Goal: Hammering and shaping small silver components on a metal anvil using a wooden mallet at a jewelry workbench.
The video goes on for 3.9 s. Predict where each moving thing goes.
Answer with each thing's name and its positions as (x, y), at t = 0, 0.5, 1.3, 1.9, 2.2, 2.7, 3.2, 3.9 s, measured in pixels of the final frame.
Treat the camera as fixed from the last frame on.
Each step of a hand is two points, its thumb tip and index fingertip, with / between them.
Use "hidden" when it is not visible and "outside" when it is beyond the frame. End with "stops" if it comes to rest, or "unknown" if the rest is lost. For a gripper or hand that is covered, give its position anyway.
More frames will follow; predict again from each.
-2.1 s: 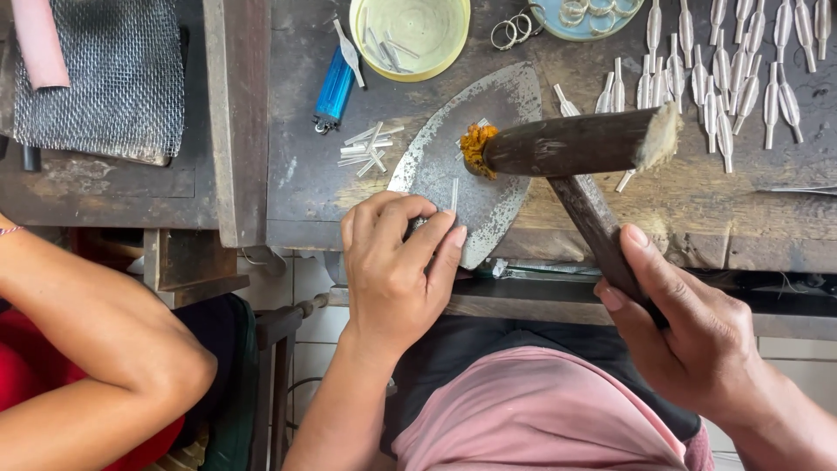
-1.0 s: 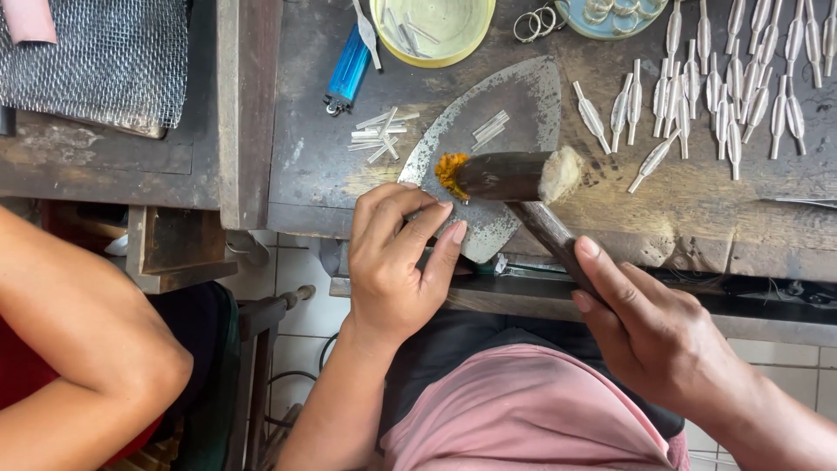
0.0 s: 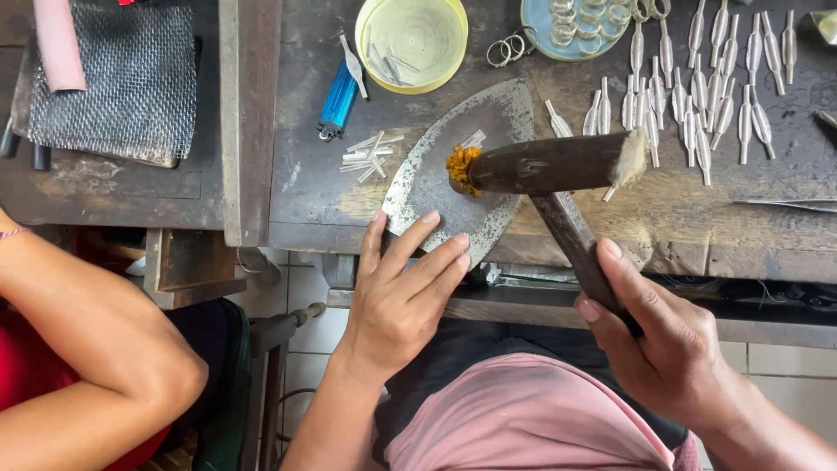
dark wooden mallet: (556, 199) (565, 192) (493, 197) (506, 218) (501, 232) (500, 180) (513, 76) (522, 54)
left hand: (454, 273)/(466, 266) (437, 191)/(443, 183) (426, 229)/(417, 215) (415, 230)/(412, 215) (417, 227)/(409, 214) (464, 250)/(444, 205) (474, 279)/(480, 272) (377, 176)/(384, 127)
right hand: (594, 307)/(612, 254) (603, 306)/(623, 250) (555, 295)/(548, 236) (564, 314)/(562, 258) (562, 320)/(556, 266) (571, 292)/(575, 226) (570, 197)/(563, 97) (580, 181)/(576, 85)

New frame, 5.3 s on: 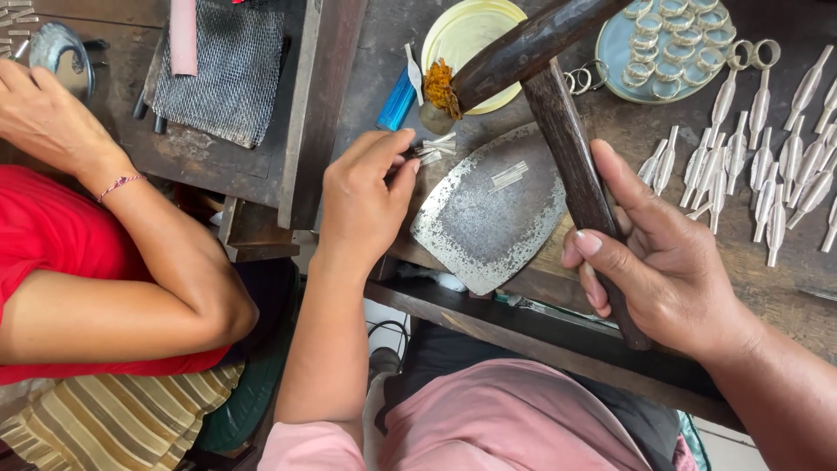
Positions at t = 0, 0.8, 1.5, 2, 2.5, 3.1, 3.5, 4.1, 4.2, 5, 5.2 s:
dark wooden mallet: (555, 107) (555, 107) (565, 101) (553, 101) (564, 119) (557, 100) (551, 106) (577, 235) (593, 241) (613, 240) (606, 246)
small thin silver strip: hidden hidden (519, 167) (519, 163) (489, 211) hidden hidden (478, 226) (477, 225) (471, 222) (469, 221)
left hand: (411, 161)/(413, 134) (448, 153)/(453, 147) (509, 174)/(513, 168) (500, 166)/(512, 165) (484, 222)/(492, 221) (488, 230)/(484, 219) (481, 236)/(477, 225) (490, 273)/(488, 258) (491, 270)/(485, 259) (487, 257)/(473, 227) (482, 255)/(469, 229)
right hand: (590, 242)/(605, 144) (589, 243)/(608, 146) (588, 241)/(615, 144) (583, 241)/(606, 146) (579, 239)/(608, 143) (582, 242)/(612, 147) (578, 249)/(604, 153) (589, 366)/(627, 308) (599, 373)/(637, 314) (614, 361)/(650, 313) (609, 364)/(643, 317)

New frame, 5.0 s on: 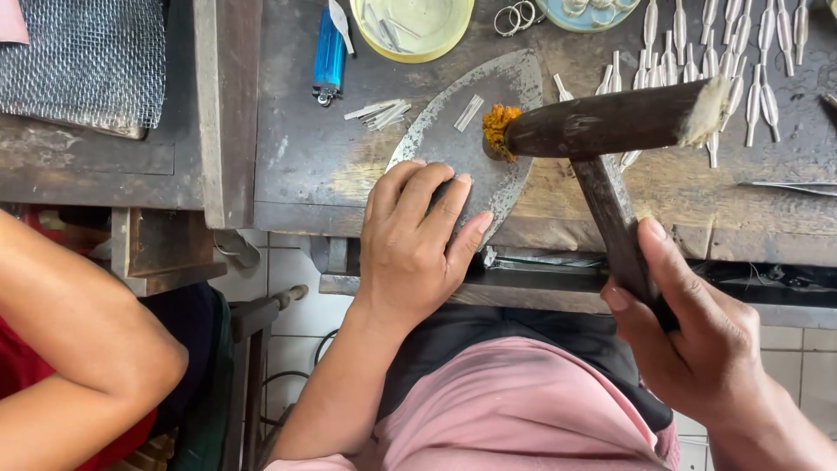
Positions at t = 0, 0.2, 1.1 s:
dark wooden mallet: (600, 170) (593, 178) (534, 190)
small thin silver strip: (464, 175) (462, 176) (443, 186)
left hand: (487, 211)/(464, 182) (484, 210)/(462, 185) (422, 193)/(425, 175)
right hand: (624, 289)/(655, 231) (620, 294)/(648, 237) (587, 292)/(592, 239)

